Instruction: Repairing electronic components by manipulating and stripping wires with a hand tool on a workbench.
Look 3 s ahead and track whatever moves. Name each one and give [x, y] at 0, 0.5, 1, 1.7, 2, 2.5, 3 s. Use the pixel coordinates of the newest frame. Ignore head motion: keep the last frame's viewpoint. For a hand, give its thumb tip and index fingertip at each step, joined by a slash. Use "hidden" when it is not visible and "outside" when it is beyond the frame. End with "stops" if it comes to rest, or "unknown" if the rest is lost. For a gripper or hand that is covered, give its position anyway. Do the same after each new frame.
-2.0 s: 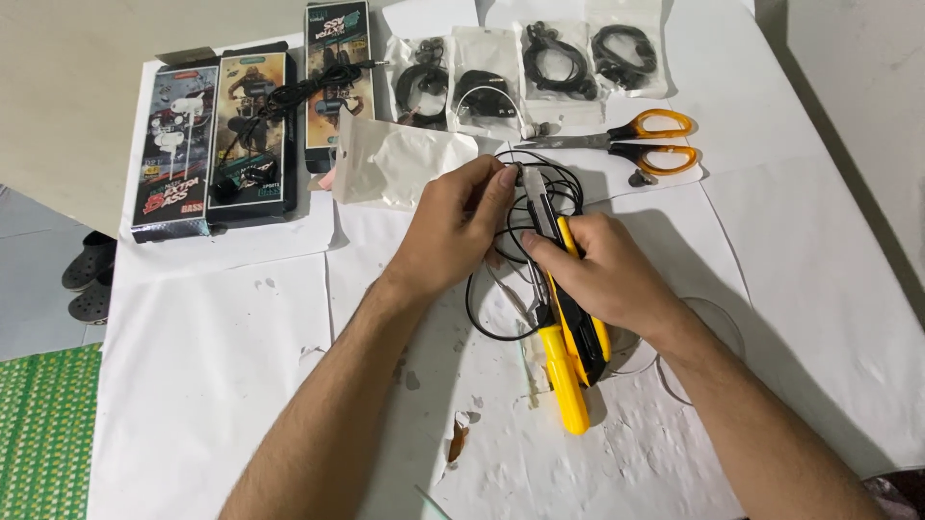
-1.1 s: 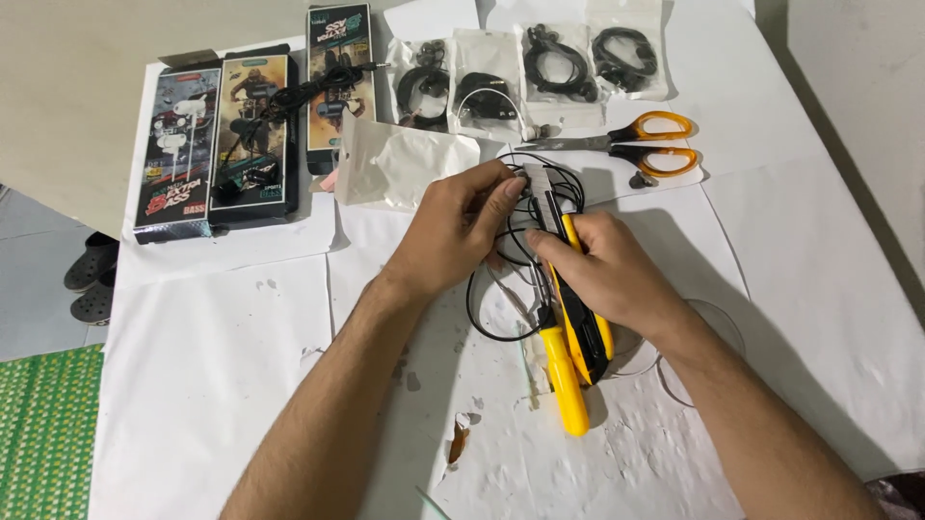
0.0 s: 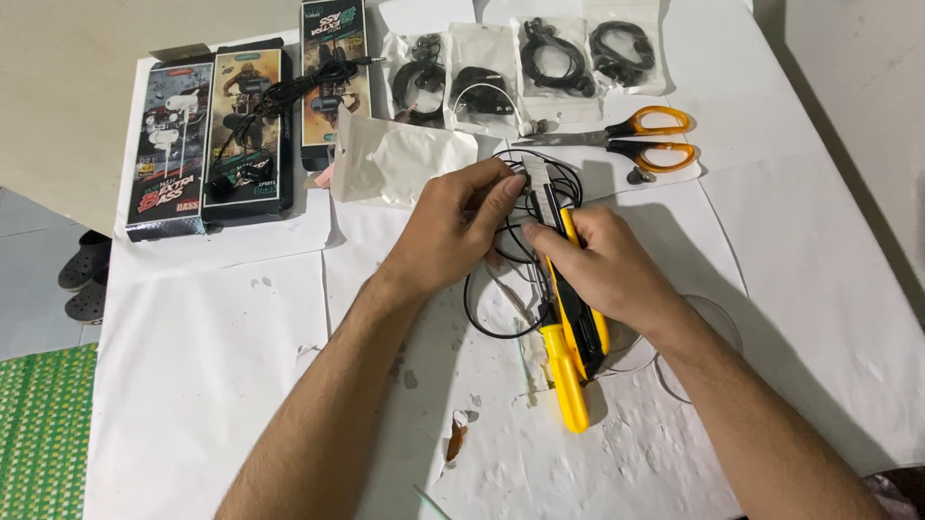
left hand: [515, 179]/[519, 209] [508, 172]/[515, 205] stops

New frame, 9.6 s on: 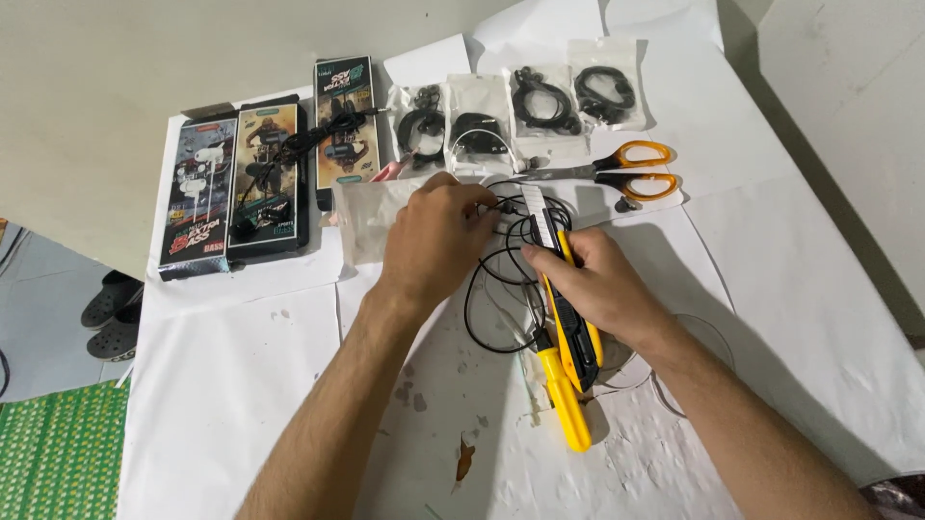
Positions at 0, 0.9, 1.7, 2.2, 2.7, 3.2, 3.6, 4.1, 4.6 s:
yellow and black utility knife: [565, 292] [562, 289] [571, 284] [557, 299] [568, 294] [557, 308] [569, 293] [561, 311] [560, 312]
left hand: [490, 218]/[495, 207] [468, 238]/[461, 215] [473, 248]/[472, 232] [497, 257]/[484, 240] [488, 236]/[485, 236] [490, 249]/[497, 244] [488, 246]/[496, 255] [482, 230]/[490, 260] [485, 235]/[492, 263]
right hand: [525, 251]/[546, 283] [526, 251]/[544, 285] [528, 240]/[546, 281] [511, 261]/[532, 298] [521, 253]/[541, 298] [507, 275]/[527, 309] [522, 245]/[542, 292] [512, 274]/[523, 310] [511, 274]/[523, 311]

